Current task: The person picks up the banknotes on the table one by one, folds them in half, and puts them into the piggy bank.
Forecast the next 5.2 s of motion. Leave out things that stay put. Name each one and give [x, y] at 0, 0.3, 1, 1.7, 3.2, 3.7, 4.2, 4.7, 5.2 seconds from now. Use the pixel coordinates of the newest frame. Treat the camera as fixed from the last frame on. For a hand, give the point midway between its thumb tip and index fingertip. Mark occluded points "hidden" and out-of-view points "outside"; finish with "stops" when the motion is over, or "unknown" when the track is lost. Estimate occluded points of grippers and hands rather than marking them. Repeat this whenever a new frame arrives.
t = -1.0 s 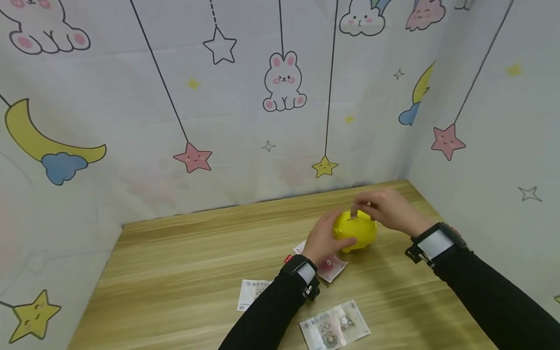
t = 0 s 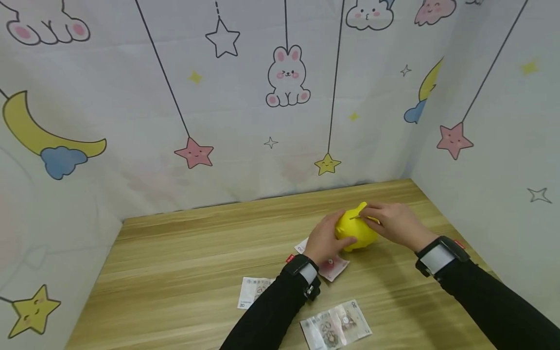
pale brown banknote: [256, 292] [256, 292] [256, 292] [256, 292] [256, 292] [259, 305] [254, 288] [249, 258] [257, 253]
left hand: [344, 223] [344, 222] [343, 223] [301, 222] [238, 282] [239, 283] [233, 268] [230, 244] [237, 243]
right hand: [356, 218] [355, 221] [350, 223] [338, 214] [285, 263] [285, 263] [284, 250] [284, 230] [288, 233]

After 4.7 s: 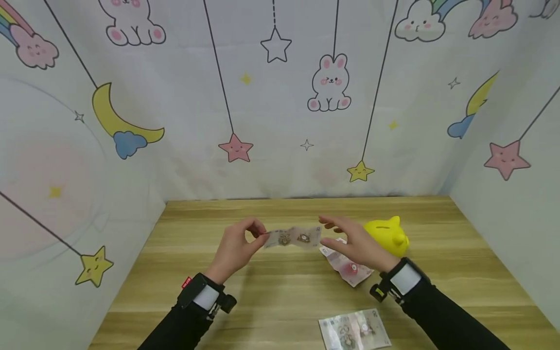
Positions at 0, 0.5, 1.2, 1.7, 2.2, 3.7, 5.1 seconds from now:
pale brown banknote: [293, 237] [298, 236] [297, 232] [297, 224] [299, 219] [308, 217] [302, 220]
left hand: [263, 235] [269, 235] [267, 228] [274, 232] [271, 227] [297, 233] [297, 234]
right hand: [314, 229] [318, 233] [319, 227] [321, 223] [325, 218] [313, 219] [313, 221]

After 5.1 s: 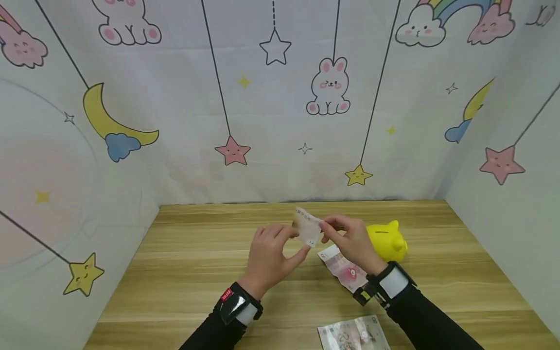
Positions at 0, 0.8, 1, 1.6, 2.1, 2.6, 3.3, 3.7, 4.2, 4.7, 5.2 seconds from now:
left hand: [297, 239] [289, 220] [289, 223] [290, 231] [290, 236] [291, 240] [290, 237] [294, 238] [293, 239] [298, 239] [299, 232]

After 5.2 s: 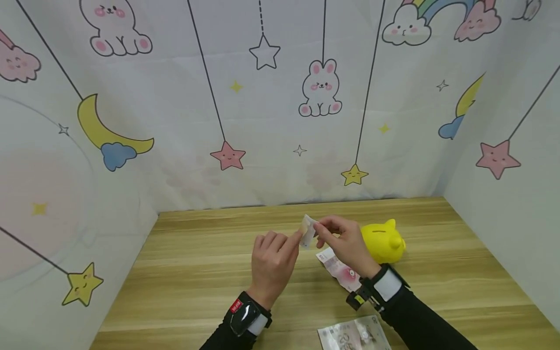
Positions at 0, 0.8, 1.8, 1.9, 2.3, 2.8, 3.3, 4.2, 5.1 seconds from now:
pale brown banknote: [307, 231] [307, 230] [303, 238] [302, 238] [300, 243] [301, 242] [302, 240] stops

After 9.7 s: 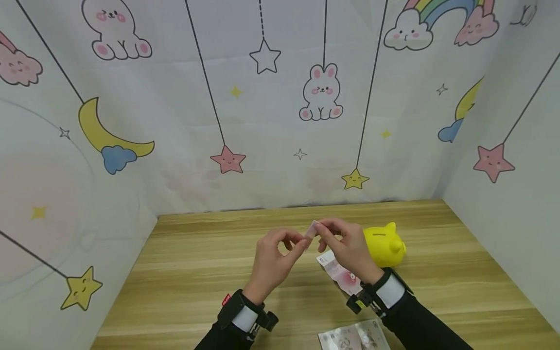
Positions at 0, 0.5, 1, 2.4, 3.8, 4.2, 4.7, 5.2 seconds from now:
pale brown banknote: [312, 231] [312, 232] [311, 235] [319, 239] [380, 224] [380, 227] [381, 222] [382, 230]
left hand: [300, 240] [301, 243] [300, 247] [308, 245] [366, 236] stops
right hand: [308, 229] [309, 230] [308, 230] [315, 238] [373, 221] [374, 226] [374, 221] [375, 231]

